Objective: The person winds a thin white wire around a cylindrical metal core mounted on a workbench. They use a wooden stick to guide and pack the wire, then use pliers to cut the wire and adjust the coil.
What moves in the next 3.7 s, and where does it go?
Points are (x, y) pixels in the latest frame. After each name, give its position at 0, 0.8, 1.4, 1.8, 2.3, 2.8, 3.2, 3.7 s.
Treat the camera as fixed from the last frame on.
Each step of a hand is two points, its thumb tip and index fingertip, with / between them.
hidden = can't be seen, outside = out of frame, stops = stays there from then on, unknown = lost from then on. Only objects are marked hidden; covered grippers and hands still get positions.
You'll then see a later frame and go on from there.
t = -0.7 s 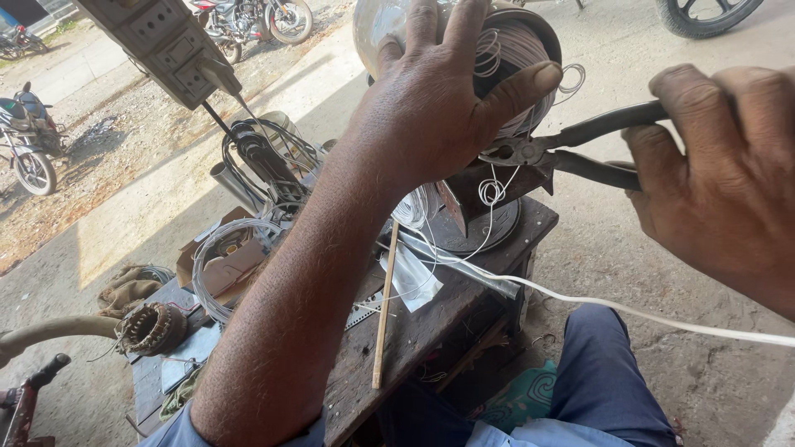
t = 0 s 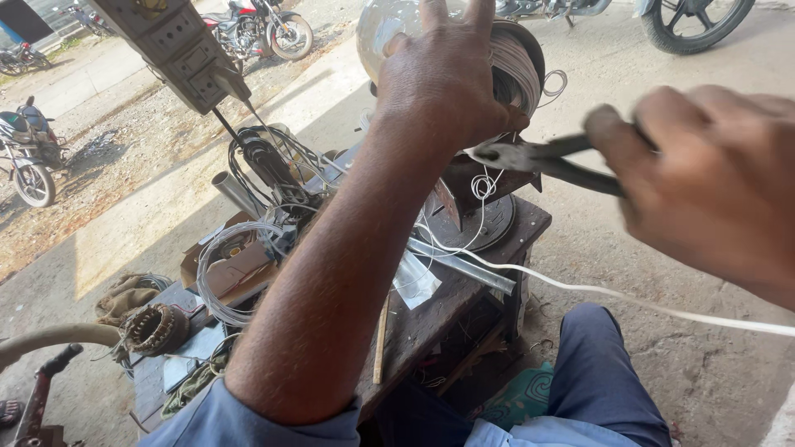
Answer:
black-handled pliers: (553, 156) (558, 316) (496, 316) (494, 287) (433, 288) stops
cylindrical metal core with white windings: (457, 56) (488, 105) (488, 105) (488, 105) (488, 105) (464, 80) (426, 88) (409, 96)
left hand: (515, 125)/outside (372, 234)/(333, 202) (443, 366)/(432, 333) (441, 321)/(427, 291) (386, 337)/(380, 326) (459, 131)/(371, 88) (414, 147)/(349, 86) (395, 145)/(349, 102)
right hand: (622, 157)/(623, 128) (581, 340)/(604, 308) (521, 340)/(541, 331) (523, 317)/(538, 296) (548, 237)/(550, 235) (507, 161)/(514, 118) (453, 174)/(444, 143) (434, 182)/(422, 162)

